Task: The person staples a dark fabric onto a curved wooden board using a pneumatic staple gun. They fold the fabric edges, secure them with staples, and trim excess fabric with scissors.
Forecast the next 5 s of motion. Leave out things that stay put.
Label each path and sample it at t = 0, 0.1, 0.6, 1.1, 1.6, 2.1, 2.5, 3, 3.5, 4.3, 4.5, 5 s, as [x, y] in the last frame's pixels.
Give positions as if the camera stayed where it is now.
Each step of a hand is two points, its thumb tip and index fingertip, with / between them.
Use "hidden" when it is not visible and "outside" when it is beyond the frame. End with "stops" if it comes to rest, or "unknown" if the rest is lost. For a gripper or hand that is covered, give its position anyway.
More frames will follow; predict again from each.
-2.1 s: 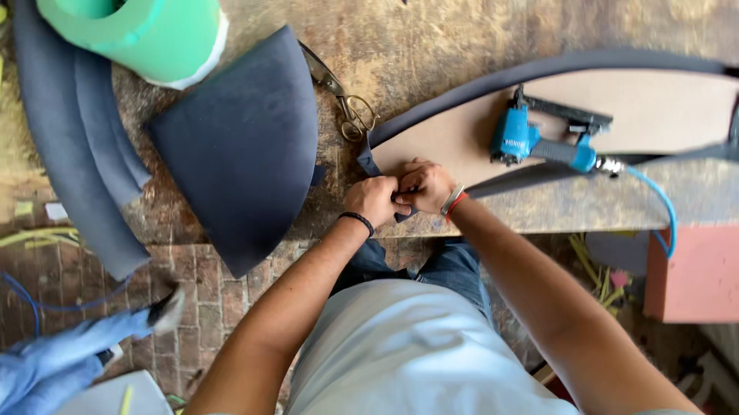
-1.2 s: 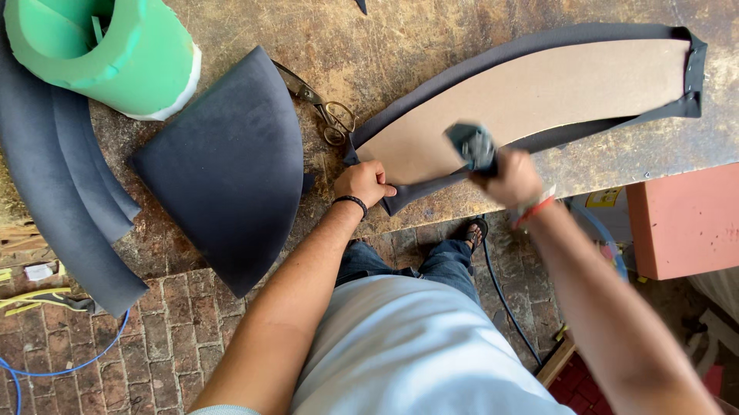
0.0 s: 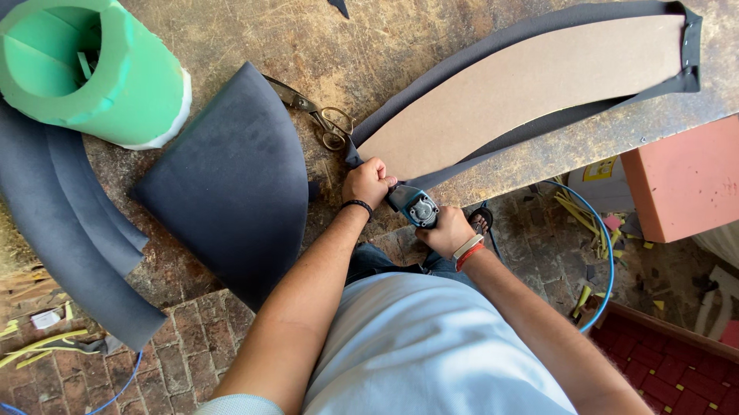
blue pneumatic staple gun: [425, 214] [428, 214] [553, 193] [675, 140] [705, 91] [720, 30] outside outside outside [717, 35] [725, 27] [710, 23]
curved wooden board covered with dark fabric: [522, 83] [520, 85] [513, 92] [504, 98] [489, 103] [543, 33] [579, 58] [535, 65] [526, 71] [508, 89] [502, 95] [500, 114]
left hand: [395, 180]/[381, 179] [395, 180]/[380, 180] [411, 178]/[407, 175] [521, 135]/[516, 120] [533, 59]/[521, 45] outside outside outside/[608, 6] [588, 13]/[572, 16] [594, 50]/[599, 7] [595, 56]/[599, 8] [596, 43]/[606, 3]
right hand: [419, 233]/[432, 229] [421, 231]/[432, 228] [528, 205]/[534, 215] [624, 152]/[629, 162] [662, 110]/[661, 111] [658, 65]/[689, 37] outside/[641, 4] outside/[593, 5] [594, 7]/outside [654, 77]/[685, 53] [663, 74]/[663, 73] [643, 74]/[646, 76]

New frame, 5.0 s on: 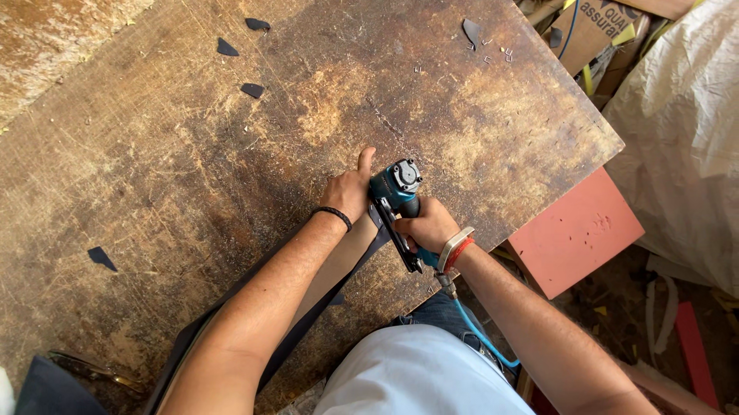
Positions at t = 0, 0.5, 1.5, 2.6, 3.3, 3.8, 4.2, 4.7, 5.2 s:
blue pneumatic staple gun: [403, 207] [421, 206] [263, 262] [242, 292] [242, 292] [286, 239] [173, 387] [174, 392] [196, 361]
curved wooden board covered with dark fabric: [277, 305] [257, 296] [259, 252] [226, 292] [253, 266] [284, 231] [277, 233] [272, 239] [269, 240]
left hand: [365, 182]/[360, 143] [366, 196]/[358, 152] [149, 393]/[138, 402] [206, 387]/[203, 380] [209, 375]/[232, 391] [231, 330]/[242, 325] [235, 330]/[247, 327] [239, 327]/[246, 324] [231, 332]/[239, 327]
right hand: [396, 227]/[403, 224] [409, 220]/[415, 218] [303, 261]/[269, 245] [166, 409]/[159, 414] [217, 363]/[204, 371] [303, 254]/[301, 220] [213, 369]/[219, 367] [212, 375]/[220, 371] [224, 355]/[235, 347]

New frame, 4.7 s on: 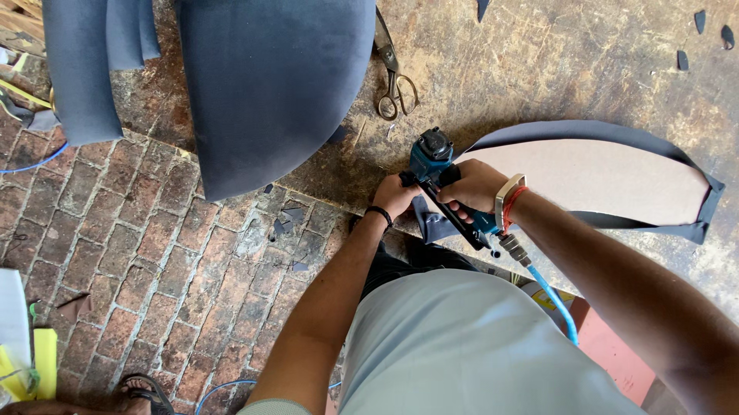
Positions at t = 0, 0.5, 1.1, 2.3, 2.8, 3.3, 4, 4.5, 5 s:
blue pneumatic staple gun: [446, 182] [474, 184] [602, 261] [699, 304] [699, 304] [699, 304] [699, 304] [646, 303] outside
curved wooden board covered with dark fabric: [572, 179] [574, 178] [551, 190] [630, 219] [610, 203] [587, 218] [598, 210] [581, 202] [595, 211]
left hand: [424, 185]/[422, 188] [427, 184]/[417, 185] [442, 174]/[430, 149] [638, 216]/[625, 208] [728, 225]/[721, 184] outside/[711, 185] [711, 213]/outside [691, 191]/[726, 171] [695, 192]/[736, 172]
right hand: [441, 200]/[451, 205] [459, 199]/[468, 203] [571, 259]/[575, 266] [675, 255]/[659, 248] [737, 211]/[704, 205] [715, 216]/[698, 209] [702, 215]/[689, 222] [573, 300]/[605, 291] [732, 243]/[733, 243]

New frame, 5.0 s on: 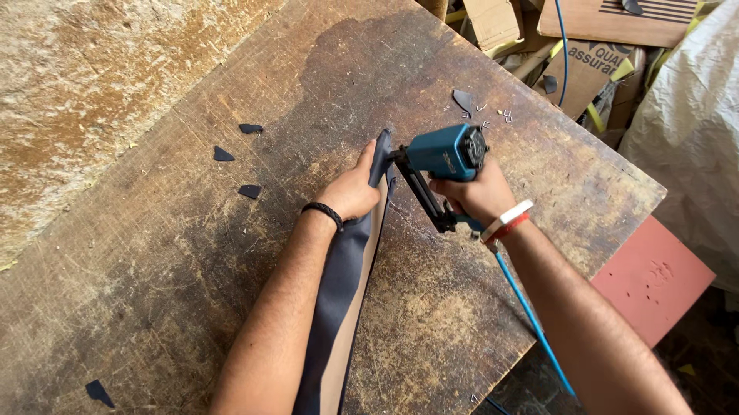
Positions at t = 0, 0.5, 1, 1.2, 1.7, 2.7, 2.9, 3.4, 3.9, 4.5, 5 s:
blue pneumatic staple gun: [445, 171] [427, 176] [432, 203] [443, 222] [465, 234] [442, 220] [444, 209] [423, 199] [410, 229] [453, 257] [453, 257]
curved wooden board covered with dark fabric: [333, 323] [330, 321] [330, 324] [341, 326] [384, 346] [331, 338] [327, 332] [324, 333] [326, 332] [364, 331] [376, 344]
left hand: [366, 196]/[367, 138] [365, 200]/[360, 140] [374, 208]/[360, 139] [394, 195]/[374, 133] [420, 162]/[400, 134] [361, 233]/[346, 170] [363, 231]/[350, 168] [358, 233]/[346, 172] [353, 247]/[342, 173] [405, 219]/[374, 165] [394, 283]/[377, 231]
right hand: [432, 188]/[439, 178] [422, 196]/[428, 190] [432, 220]/[441, 205] [413, 240]/[431, 212] [425, 193]/[408, 195] [433, 246]/[445, 201] [443, 229]/[452, 205] [416, 218]/[421, 214] [408, 252]/[413, 240] [399, 257]/[386, 279] [420, 246]/[404, 245]

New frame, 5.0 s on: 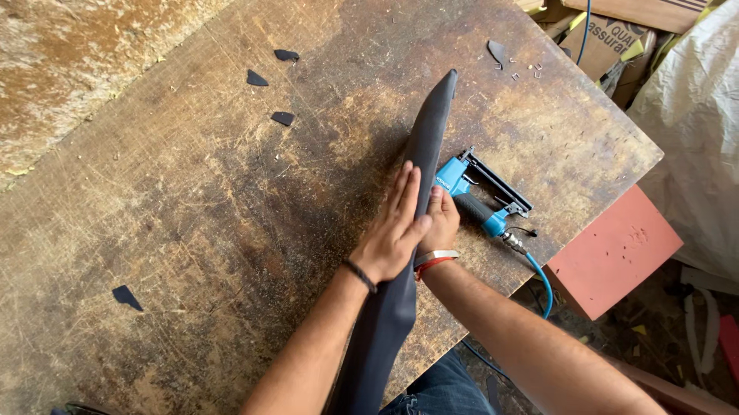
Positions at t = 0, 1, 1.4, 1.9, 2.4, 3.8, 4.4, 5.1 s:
blue pneumatic staple gun: [477, 196] [448, 181] [442, 195] [448, 195] [479, 219] [436, 220] [416, 260] [459, 245]
curved wooden board covered with dark fabric: [395, 271] [358, 251] [361, 255] [360, 254] [388, 265] [362, 256] [363, 254] [374, 252]
left hand: [424, 212]/[409, 166] [377, 211]/[368, 148] [372, 219]/[373, 146] [382, 218]/[374, 146] [424, 200]/[409, 157] [369, 250]/[356, 189] [367, 261]/[355, 185] [392, 246]/[366, 185]
right hand: [439, 189]/[423, 188] [437, 195]/[439, 176] [432, 208]/[435, 187] [435, 213]/[447, 201] [418, 221]/[403, 228] [427, 230]/[432, 216] [412, 269]/[434, 262] [419, 253]/[423, 230]

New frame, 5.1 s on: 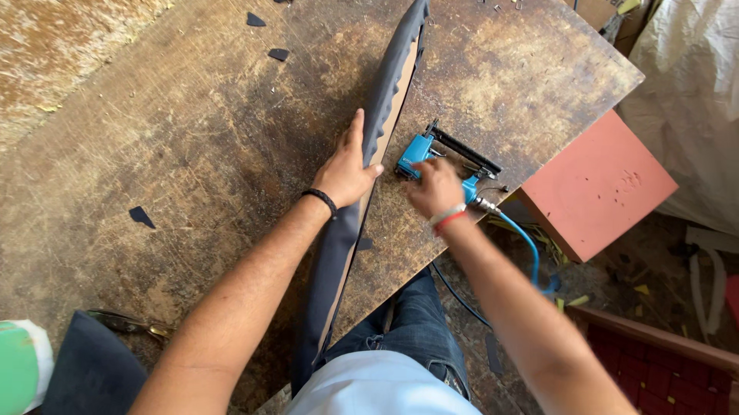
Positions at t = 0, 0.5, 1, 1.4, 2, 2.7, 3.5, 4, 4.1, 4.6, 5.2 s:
blue pneumatic staple gun: [442, 161] [440, 168] [440, 168] [415, 145] [397, 187] [395, 193] [440, 189] [440, 189] [440, 189] [408, 179] [383, 275]
curved wooden board covered with dark fabric: [364, 173] [381, 191] [366, 174] [345, 169] [347, 161] [348, 167] [380, 203] [373, 185] [367, 186] [349, 172] [350, 186]
left hand: [380, 168]/[355, 107] [366, 235]/[362, 186] [365, 219]/[345, 163] [338, 204]/[319, 149] [336, 202]/[320, 143] [341, 216]/[325, 146] [355, 267]/[352, 221] [364, 255]/[342, 202] [358, 252]/[339, 197] [331, 241]/[312, 188] [339, 245]/[324, 187]
right hand: [408, 182]/[412, 159] [404, 195]/[390, 203] [382, 176]/[387, 183] [420, 163]/[428, 128] [388, 189]/[391, 170] [390, 198]/[402, 193] [398, 228]/[385, 233] [380, 210]/[375, 219] [382, 209]/[390, 206] [416, 183]/[419, 155] [381, 255]/[386, 233]

